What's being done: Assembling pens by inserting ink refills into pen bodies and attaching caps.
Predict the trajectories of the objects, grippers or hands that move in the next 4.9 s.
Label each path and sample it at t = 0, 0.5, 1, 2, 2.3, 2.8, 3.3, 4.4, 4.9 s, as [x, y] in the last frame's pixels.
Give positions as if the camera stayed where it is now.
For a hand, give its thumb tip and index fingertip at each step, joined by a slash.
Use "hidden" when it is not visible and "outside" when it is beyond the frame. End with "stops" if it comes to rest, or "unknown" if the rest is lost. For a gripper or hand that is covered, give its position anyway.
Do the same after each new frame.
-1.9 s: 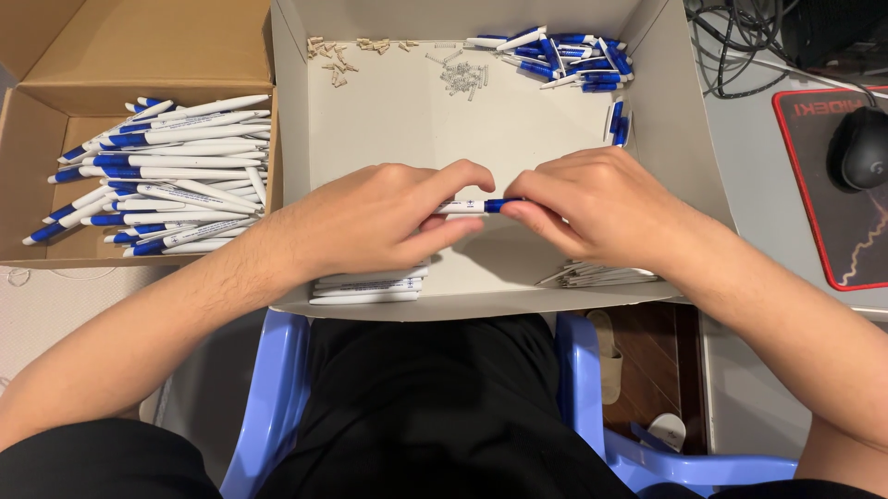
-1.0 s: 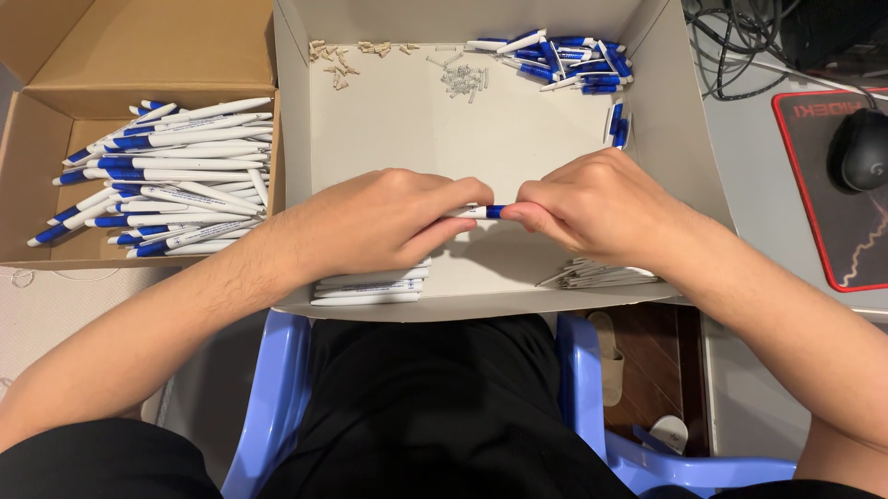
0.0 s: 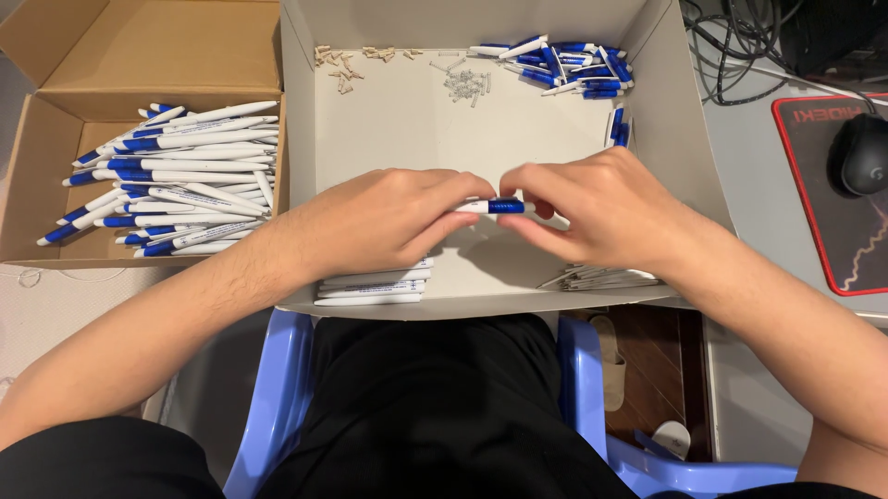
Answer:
white and blue pen: [451, 208] [451, 212] [436, 181] [146, 141] [187, 160] hidden hidden hidden hidden
left hand: [472, 221]/[490, 203] [472, 224]/[481, 214] [456, 192]/[447, 168] [139, 103]/[113, 83] [156, 116]/[145, 149] [271, 63]/[256, 73] [336, 65]/[346, 67] [344, 73]/[361, 87] [349, 60]/[364, 62]
right hand: [508, 216]/[511, 195] [511, 210]/[532, 216] [515, 206]/[543, 207] [525, 211]/[572, 225] [553, 237]/[558, 233] [571, 238]/[576, 249] [586, 234]/[590, 243] [534, 195]/[538, 192] [536, 193]/[536, 191]

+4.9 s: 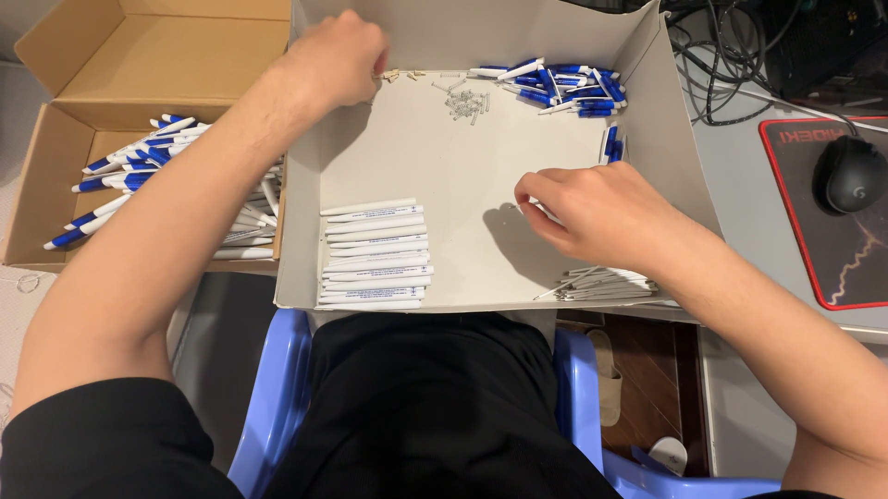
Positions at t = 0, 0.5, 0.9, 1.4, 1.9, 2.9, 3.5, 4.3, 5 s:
thin ink refill: [569, 208] [562, 179] [560, 186] [560, 196] [561, 194] [566, 194] stops
left hand: [356, 76]/[370, 77] [461, 136]/[463, 118] [444, 150]/[461, 153] [386, 184]/[397, 185] [390, 199]/[389, 196] [453, 104]/[463, 104] [455, 112]/[457, 114] [482, 273]/[471, 249] [470, 299]/[490, 295]
right hand: [534, 205]/[534, 203] [542, 187]/[529, 176] [536, 191]/[526, 181] [535, 195]/[527, 195] [537, 193]/[529, 195] [546, 193]/[542, 191] [548, 191]/[544, 190] [541, 193]/[552, 198] [546, 190]/[550, 198]

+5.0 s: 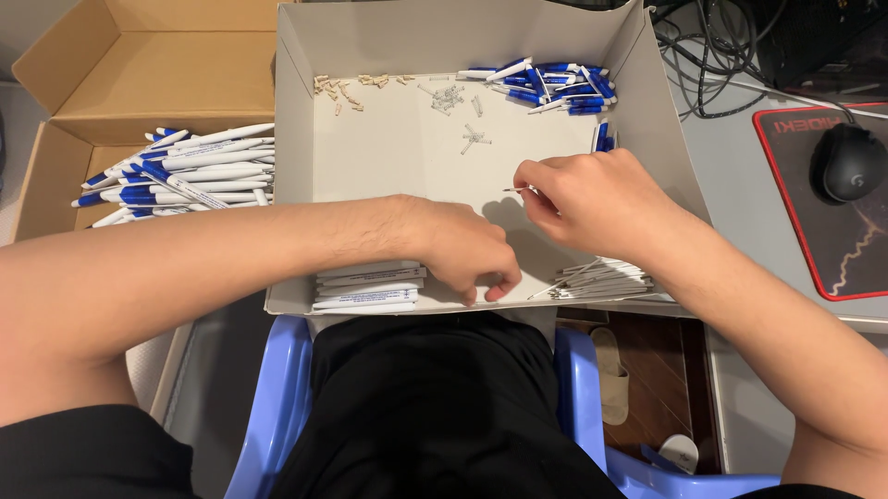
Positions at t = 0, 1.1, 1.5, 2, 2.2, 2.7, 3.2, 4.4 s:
thin ink refill: [559, 190] [552, 180] [555, 181] [552, 177] [552, 169] [546, 172] [547, 170] [504, 148]
small metal spring: hidden [474, 151] [488, 165] [498, 173] [506, 166] [501, 172] [499, 170] [466, 168]
white pen barrel: hidden hidden hidden hidden [359, 208] [361, 209] [398, 183] [404, 206]
left hand: [463, 300]/[483, 296] [463, 138]/[465, 151] [465, 157]/[477, 156] [490, 188]/[493, 176] [406, 179]/[400, 176] [371, 204]/[373, 204] [405, 189]/[407, 164] [416, 210]/[413, 193]
right hand: [535, 189]/[539, 197] [531, 182]/[520, 174] [528, 175]/[512, 172] [526, 172]/[511, 167] [533, 172]/[523, 171] [532, 178]/[517, 170] [520, 176]/[525, 171] [495, 140]/[487, 154]

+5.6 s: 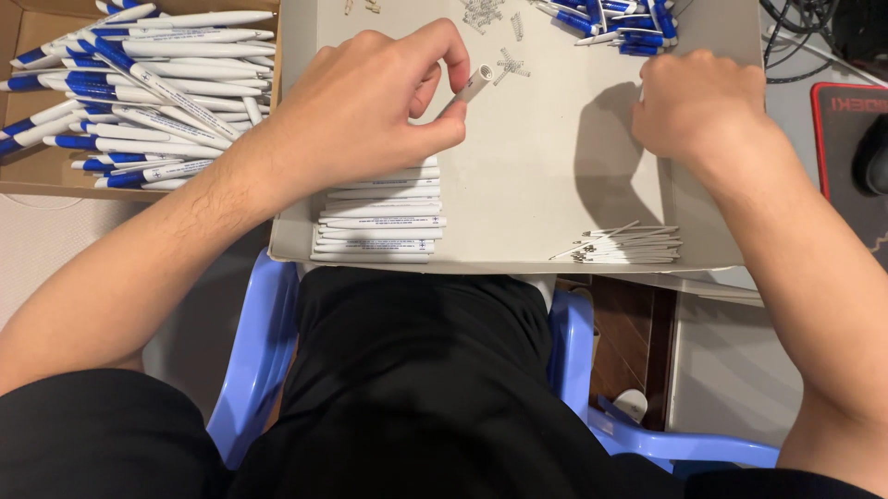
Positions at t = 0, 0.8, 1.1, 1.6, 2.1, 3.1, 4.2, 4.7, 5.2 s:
white pen barrel: [458, 101] [443, 86] [432, 88] [430, 86] [437, 87] [469, 87] [507, 84] stops
blue pen cap with white clip: hidden hidden hidden [611, 85] [598, 81] [546, 67] [524, 97] [516, 110] [514, 120]
small beige plastic plunger: hidden hidden hidden hidden hidden hidden [465, 45] [492, 114] [490, 118]
left hand: [451, 111]/[449, 96] [438, 94]/[428, 85] [427, 96]/[420, 84] [426, 96]/[419, 85] [433, 95]/[426, 89] [459, 97]/[460, 91] [460, 53]/[456, 25] [483, 117]/[489, 117] [488, 113]/[490, 109]
right hand: [650, 107]/[660, 105] [642, 118]/[644, 113] [638, 112]/[628, 93] [652, 99]/[608, 77] [583, 83]/[583, 77] [519, 77]/[502, 85] [520, 93]/[533, 128] [505, 128]/[498, 133] [503, 134]/[489, 131]

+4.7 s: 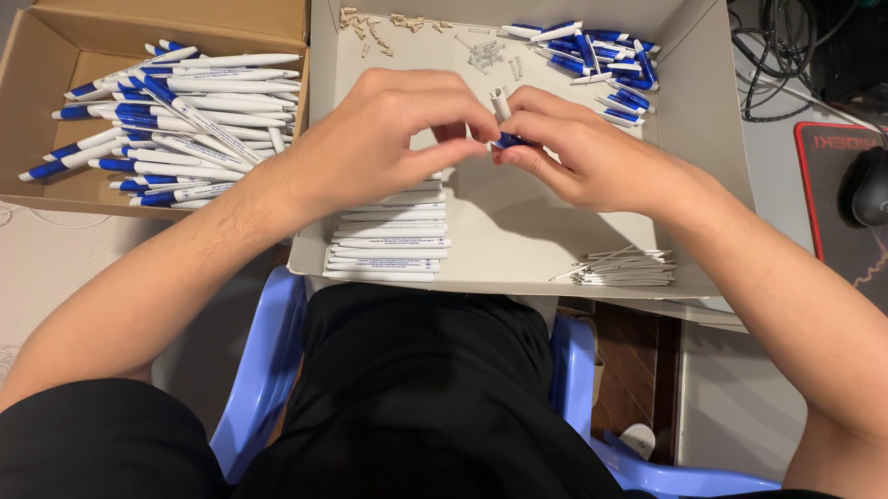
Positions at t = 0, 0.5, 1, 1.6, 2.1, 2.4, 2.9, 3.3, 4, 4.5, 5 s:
white pen barrel: [506, 116] [504, 120] [503, 123] [503, 120] [496, 127] [497, 121] [476, 118] [439, 102] [451, 124] [445, 130] [446, 137]
blue pen cap with white clip: [516, 141] [515, 150] [517, 152] [516, 149] [515, 154] [514, 152] [515, 161] [546, 96] [533, 124] [530, 131] [528, 141]
left hand: [486, 147]/[491, 147] [491, 144]/[493, 140] [486, 150]/[484, 149] [486, 150]/[489, 151] [496, 153]/[485, 156] [465, 94]/[483, 74] [489, 119]/[496, 112] [473, 99]/[484, 89] [480, 128]/[482, 122] [483, 137]/[480, 128] [486, 150]/[479, 135]
right hand: [506, 157]/[500, 162] [505, 163]/[492, 160] [503, 165]/[495, 165] [504, 161]/[494, 164] [499, 161]/[494, 164] [499, 163]/[486, 159] [502, 174]/[494, 180] [537, 106]/[522, 91] [528, 139]/[501, 108] [522, 146]/[500, 115] [523, 158]/[493, 127]

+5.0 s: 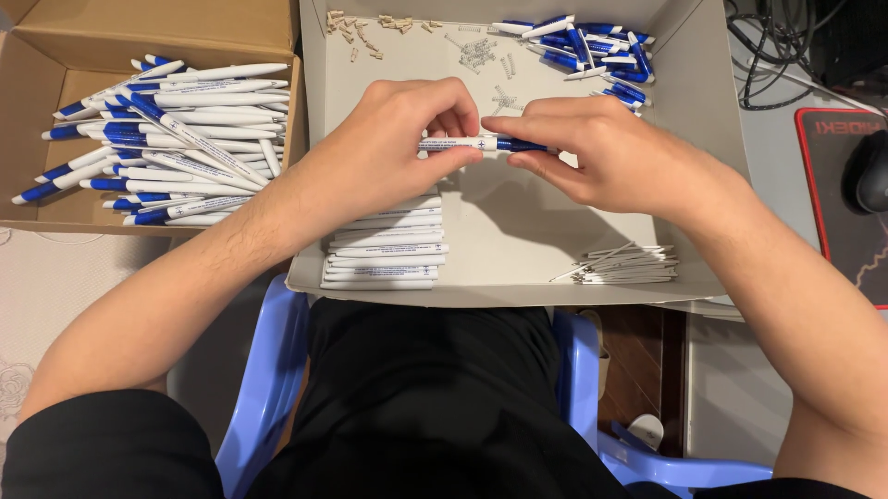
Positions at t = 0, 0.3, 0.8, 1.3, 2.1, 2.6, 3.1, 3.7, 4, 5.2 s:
white pen barrel: [437, 144] [439, 143] [444, 144] [438, 141] [439, 169] stops
blue pen cap with white clip: [522, 144] [524, 146] [529, 145] [523, 141] [520, 173] [519, 164] [523, 166] [519, 157] [522, 165] [521, 158]
left hand: [478, 156]/[471, 141] [481, 156]/[471, 140] [488, 162]/[485, 145] [491, 142]/[470, 153] [483, 183]/[489, 168] [487, 169]/[487, 166] [495, 181]/[503, 162] [489, 168]/[493, 162] [491, 182]/[503, 159] [495, 168]/[488, 176]
right hand: [517, 162]/[485, 132] [515, 165]/[482, 117] [528, 141]/[516, 118] [518, 160]/[511, 130] [519, 181]/[524, 191] [518, 164]/[522, 177] [529, 157]/[538, 191] [532, 160]/[514, 156] [528, 158]/[536, 192] [525, 172]/[518, 159]

